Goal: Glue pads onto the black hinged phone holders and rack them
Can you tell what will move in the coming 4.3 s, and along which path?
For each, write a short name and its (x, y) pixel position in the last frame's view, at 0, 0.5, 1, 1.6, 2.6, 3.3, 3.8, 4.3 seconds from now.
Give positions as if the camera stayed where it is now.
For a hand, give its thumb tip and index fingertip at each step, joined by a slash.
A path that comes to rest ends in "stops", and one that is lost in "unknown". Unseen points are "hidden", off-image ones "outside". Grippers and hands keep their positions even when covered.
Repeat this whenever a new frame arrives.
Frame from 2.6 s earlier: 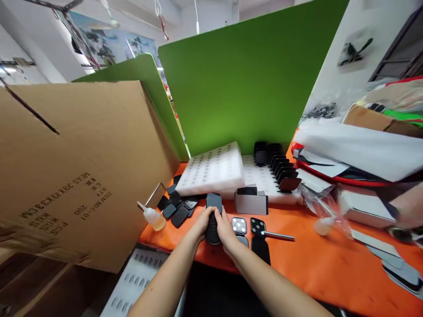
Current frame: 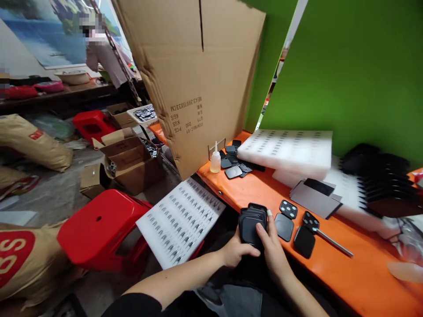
stack of black hinged phone holders: (252, 225) (252, 224) (199, 269) (190, 255) (186, 240) (182, 237) (200, 231) (202, 224)
left hand: (258, 253)/(255, 225) (245, 233)/(257, 225) (173, 295)/(182, 276) (175, 263)/(191, 257) (177, 238)/(190, 233) (171, 234)/(190, 229) (191, 226)/(208, 222) (196, 217)/(206, 218)
right hand: (258, 222)/(267, 209) (268, 226)/(269, 204) (215, 259)/(209, 232) (182, 248)/(193, 228) (220, 258)/(218, 250) (217, 255)/(215, 249) (222, 244)/(216, 239) (225, 243)/(219, 242)

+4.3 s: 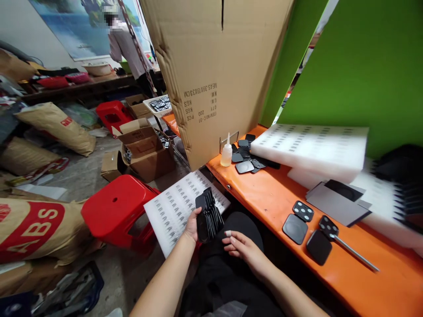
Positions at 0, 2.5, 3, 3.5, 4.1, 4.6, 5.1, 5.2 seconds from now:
stack of black hinged phone holders: (208, 216) hidden outside stops
black hinged phone holder: hidden (252, 164) (252, 164) (255, 169) (307, 238) (317, 256) (297, 243) (296, 238)
silver metal rod: (354, 253) (354, 253) (354, 253) (354, 253) (354, 253) (354, 253) (342, 243) (334, 242)

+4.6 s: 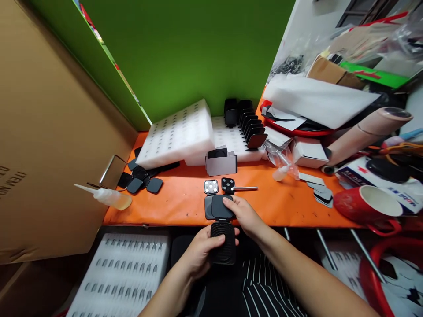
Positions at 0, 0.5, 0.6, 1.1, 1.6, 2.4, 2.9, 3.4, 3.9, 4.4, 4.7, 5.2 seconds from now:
black hinged phone holder: (223, 229) (213, 226) (211, 222) (220, 193) (223, 203) (227, 223) (225, 222) (224, 224) (231, 228) (222, 222) (215, 221) (221, 230)
silver metal rod: (245, 188) (239, 189) (238, 190) (237, 190) (246, 190) (234, 217) hidden hidden hidden (229, 221) (223, 225) (233, 230)
left hand: (226, 237)/(232, 229) (205, 217)/(221, 225) (202, 215)/(220, 221) (211, 186)/(226, 187) (224, 193)/(228, 193) (229, 235)/(227, 210) (231, 234)/(225, 208) (232, 238)/(226, 210) (231, 248)/(233, 222) (223, 231)/(227, 215) (217, 216)/(223, 216) (219, 233)/(226, 218)
right hand: (223, 198)/(219, 205) (239, 189)/(236, 191) (240, 188)/(239, 189) (236, 189)/(234, 189) (247, 187)/(242, 194) (226, 220)/(230, 224) (225, 222)/(229, 226) (228, 208)/(229, 221) (229, 220)/(239, 231) (229, 212)/(233, 228) (223, 215)/(226, 230) (223, 216)/(229, 231)

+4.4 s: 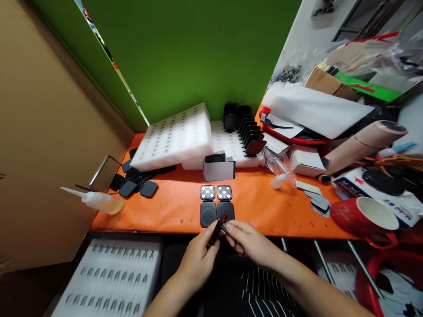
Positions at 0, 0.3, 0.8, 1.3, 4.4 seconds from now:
black hinged phone holder: (218, 231) (210, 230) (216, 240) (210, 235) hidden
silver metal rod: (225, 230) (219, 234) (229, 241) (220, 234) hidden
left hand: (219, 241)/(224, 224) (213, 225)/(219, 225) (215, 244)/(222, 228) (211, 235)/(215, 224) (271, 176)/(268, 171)
right hand: (226, 222)/(229, 239) (220, 225)/(222, 240) (219, 226)/(225, 242) (221, 223)/(219, 239) (409, 118)/(417, 119)

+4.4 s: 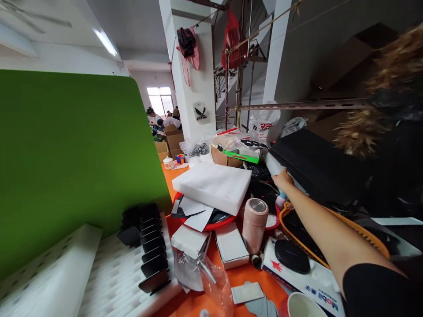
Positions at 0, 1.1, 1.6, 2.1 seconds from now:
left hand: (208, 293)/(205, 278) (229, 287)/(233, 273) unknown
right hand: (271, 177)/(276, 175) (258, 187)/(258, 189) (274, 188)/(274, 176) (266, 204)/(269, 203)

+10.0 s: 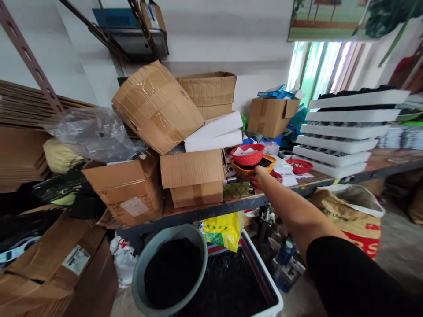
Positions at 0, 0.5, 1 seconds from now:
orange plastic basket: hidden (262, 172) (279, 191)
small red basket of white pads: hidden (261, 159) (280, 175)

